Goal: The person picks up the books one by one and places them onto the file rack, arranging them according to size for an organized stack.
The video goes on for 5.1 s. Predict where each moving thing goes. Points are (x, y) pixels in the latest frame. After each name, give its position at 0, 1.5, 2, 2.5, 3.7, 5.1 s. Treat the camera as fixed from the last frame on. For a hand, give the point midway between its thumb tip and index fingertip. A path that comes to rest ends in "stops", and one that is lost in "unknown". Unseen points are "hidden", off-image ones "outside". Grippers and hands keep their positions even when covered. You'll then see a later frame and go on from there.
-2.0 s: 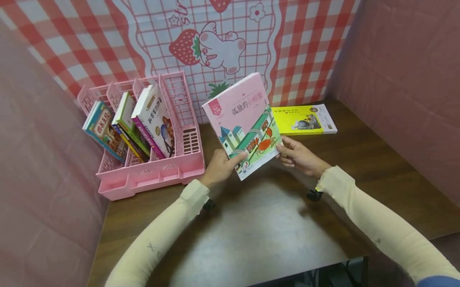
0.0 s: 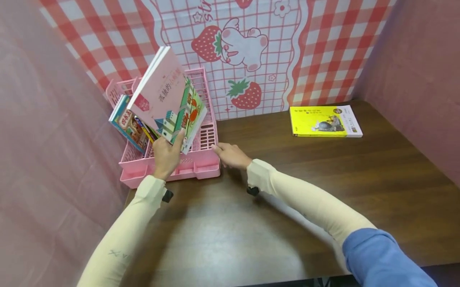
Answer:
pink picture books with a crab cover: (170, 100) (175, 110) stops
yellow books with a white band: (326, 121) (326, 121) (326, 121) (326, 121) (326, 121) (320, 136)
left hand: (187, 130) (183, 139) (187, 133) (190, 133) (254, 142) (266, 156)
right hand: (218, 151) (217, 146) (217, 147) (220, 151) (286, 125) (344, 137)

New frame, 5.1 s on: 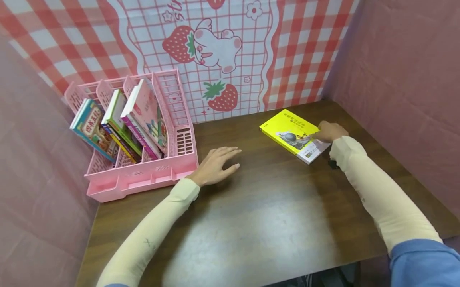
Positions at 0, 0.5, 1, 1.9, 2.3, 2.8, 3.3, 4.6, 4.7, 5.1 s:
yellow books with a white band: (295, 136) (297, 138) (292, 140) (276, 124) (258, 125) (249, 134) (242, 135) (174, 107) (168, 108) (156, 109)
left hand: (245, 158) (242, 158) (239, 161) (243, 160) (252, 161) (250, 157) (243, 157) (191, 135) (186, 135) (175, 137)
right hand: (317, 135) (321, 147) (310, 149) (297, 137) (281, 140) (272, 146) (267, 155) (225, 171) (222, 172) (212, 164)

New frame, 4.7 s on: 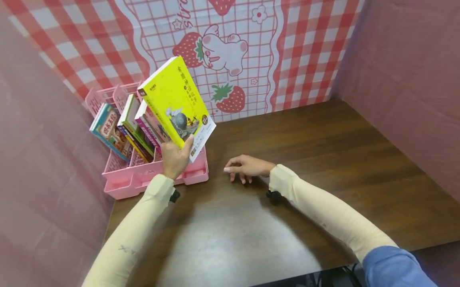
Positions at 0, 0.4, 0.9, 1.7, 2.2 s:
yellow books with a white band: (178, 109) (167, 111) (162, 113) (176, 116) hidden
left hand: (195, 135) (185, 137) (179, 140) (183, 138) unknown
right hand: (229, 171) (220, 163) (207, 158) (205, 157) unknown

